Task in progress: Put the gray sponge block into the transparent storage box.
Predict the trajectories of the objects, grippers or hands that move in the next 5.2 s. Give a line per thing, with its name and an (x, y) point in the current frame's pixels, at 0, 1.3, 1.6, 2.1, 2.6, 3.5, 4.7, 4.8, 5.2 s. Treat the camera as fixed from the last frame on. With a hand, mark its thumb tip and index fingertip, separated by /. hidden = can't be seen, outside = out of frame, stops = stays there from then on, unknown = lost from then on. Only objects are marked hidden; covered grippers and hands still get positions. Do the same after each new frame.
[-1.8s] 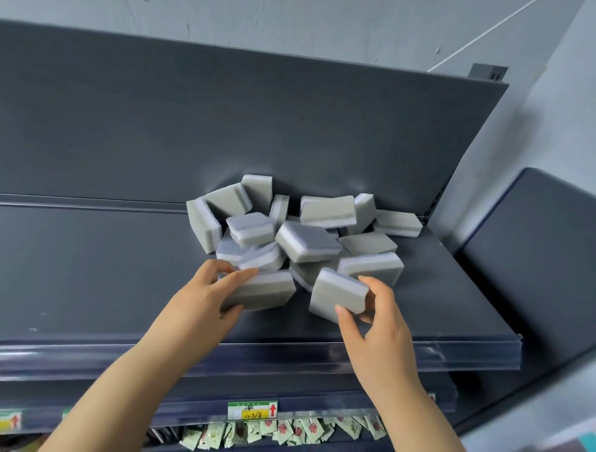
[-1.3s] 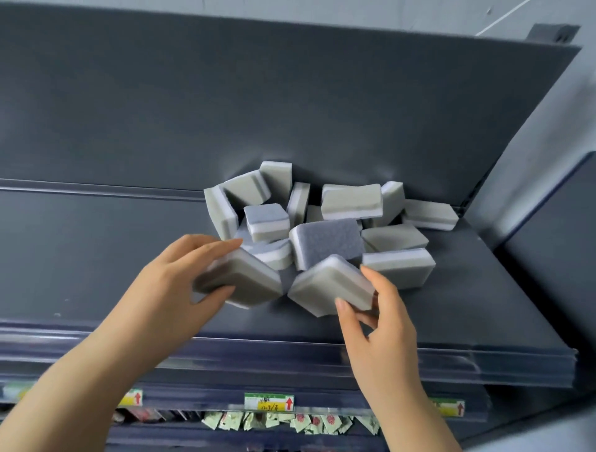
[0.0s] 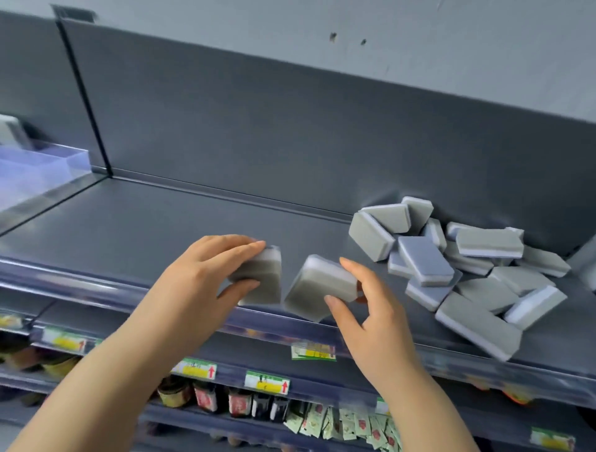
gray sponge block: (258, 276) outside outside outside outside outside outside outside outside
gray sponge block: (319, 288) outside outside outside outside outside outside stops
left hand: (250, 282)/(259, 247) outside outside outside outside outside outside outside outside
right hand: (326, 300)/(336, 262) outside outside outside outside outside outside/(0, 116) outside outside/(4, 119)

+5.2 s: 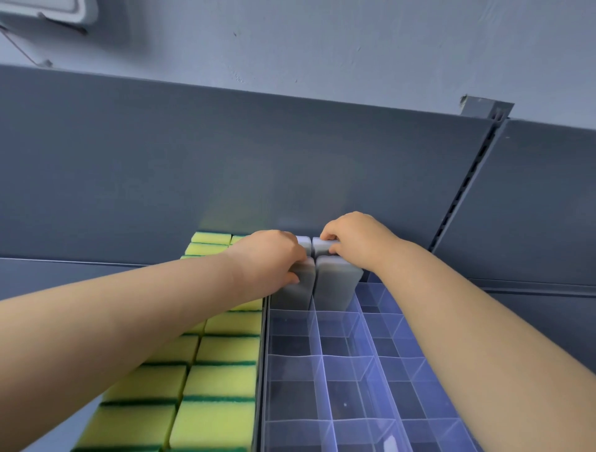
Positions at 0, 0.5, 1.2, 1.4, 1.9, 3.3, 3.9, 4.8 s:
gray sponge block: (295, 284) (297, 284) (302, 274) stops
left hand: (298, 274)/(295, 263) (312, 265)/(313, 255) outside outside outside outside outside outside
right hand: (332, 244)/(323, 240) (339, 256)/(333, 257) outside outside outside outside outside outside

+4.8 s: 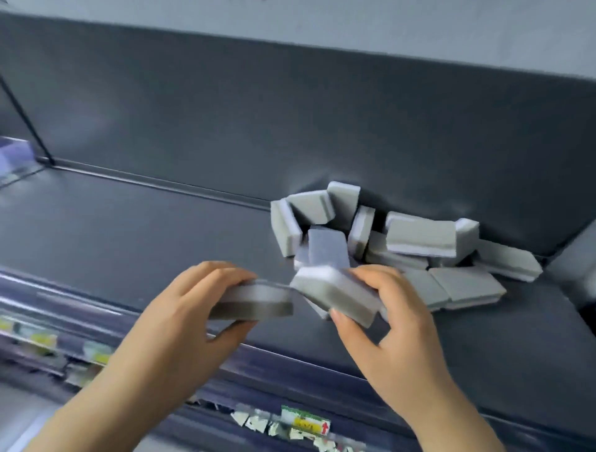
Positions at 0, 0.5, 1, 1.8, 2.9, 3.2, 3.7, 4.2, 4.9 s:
gray sponge block: (251, 300) outside outside outside outside outside outside outside outside
gray sponge block: (335, 294) outside outside outside outside outside outside outside outside
left hand: (259, 320)/(259, 279) outside outside outside outside outside outside outside outside
right hand: (335, 309)/(339, 273) outside outside outside outside outside outside outside outside

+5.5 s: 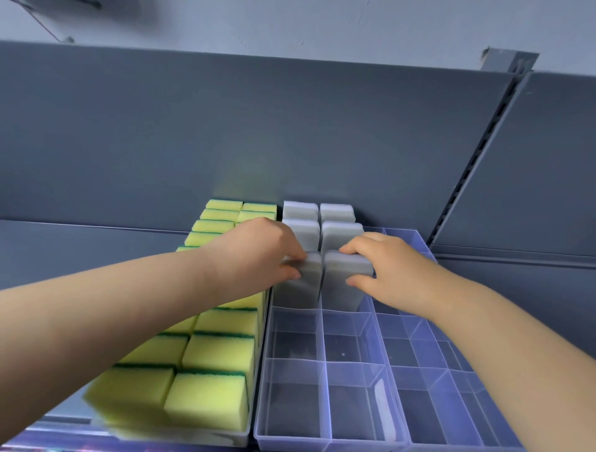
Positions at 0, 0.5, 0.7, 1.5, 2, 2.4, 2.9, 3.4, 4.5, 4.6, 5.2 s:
left hand: (302, 267)/(309, 252) (313, 259)/(316, 244) (352, 253)/(363, 240) outside outside outside outside outside outside outside outside
right hand: (342, 273)/(334, 245) (341, 275)/(337, 228) (360, 275)/(364, 225) unknown

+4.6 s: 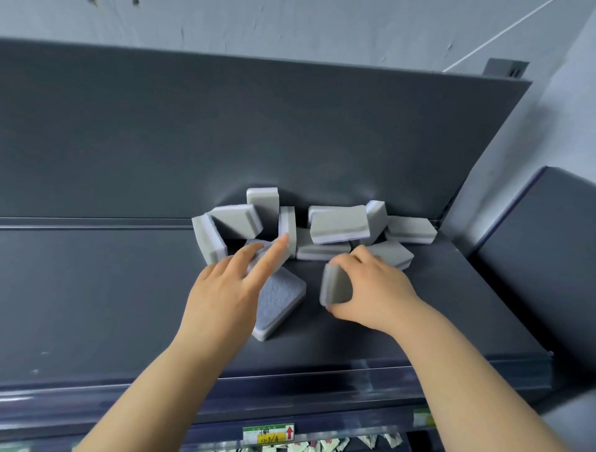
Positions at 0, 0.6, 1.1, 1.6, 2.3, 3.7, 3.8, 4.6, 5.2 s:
gray sponge block: (265, 255) (308, 264) (122, 304) outside hidden outside outside outside outside
gray sponge block: (337, 284) (367, 281) (219, 299) outside outside outside outside outside outside
left hand: (237, 299)/(272, 239) (297, 274)/(300, 242) (111, 321)/(107, 268) unknown
right hand: (324, 303)/(327, 258) (356, 292)/(374, 259) (199, 318)/(212, 267) outside outside outside outside outside outside

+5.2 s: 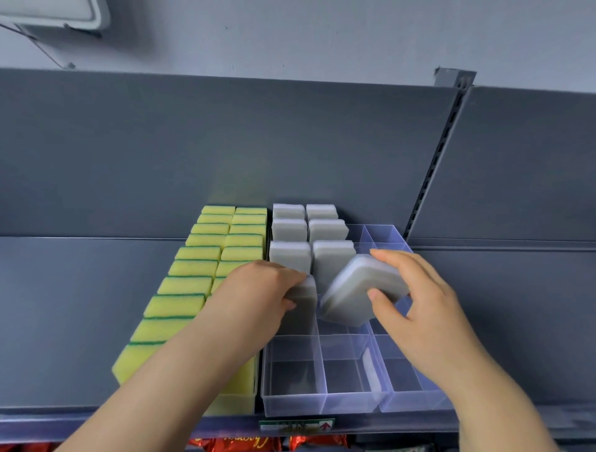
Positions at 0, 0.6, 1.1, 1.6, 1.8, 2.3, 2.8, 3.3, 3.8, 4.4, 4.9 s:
gray sponge block: (361, 291) (340, 305) (341, 303) (342, 299) (342, 299) (342, 299) (342, 299) hidden hidden hidden hidden
left hand: (298, 289)/(310, 267) (299, 286)/(315, 255) (300, 286)/(313, 260) (290, 246)/(287, 234) (290, 234)/(295, 218) (301, 233)/(299, 233) (477, 338)/(468, 314) outside outside outside outside
right hand: (369, 289)/(363, 251) (337, 291)/(326, 259) (335, 293)/(326, 266) (349, 239)/(341, 230) (335, 239)/(327, 227) (343, 236)/(330, 231) (538, 353)/(511, 309) outside outside outside outside

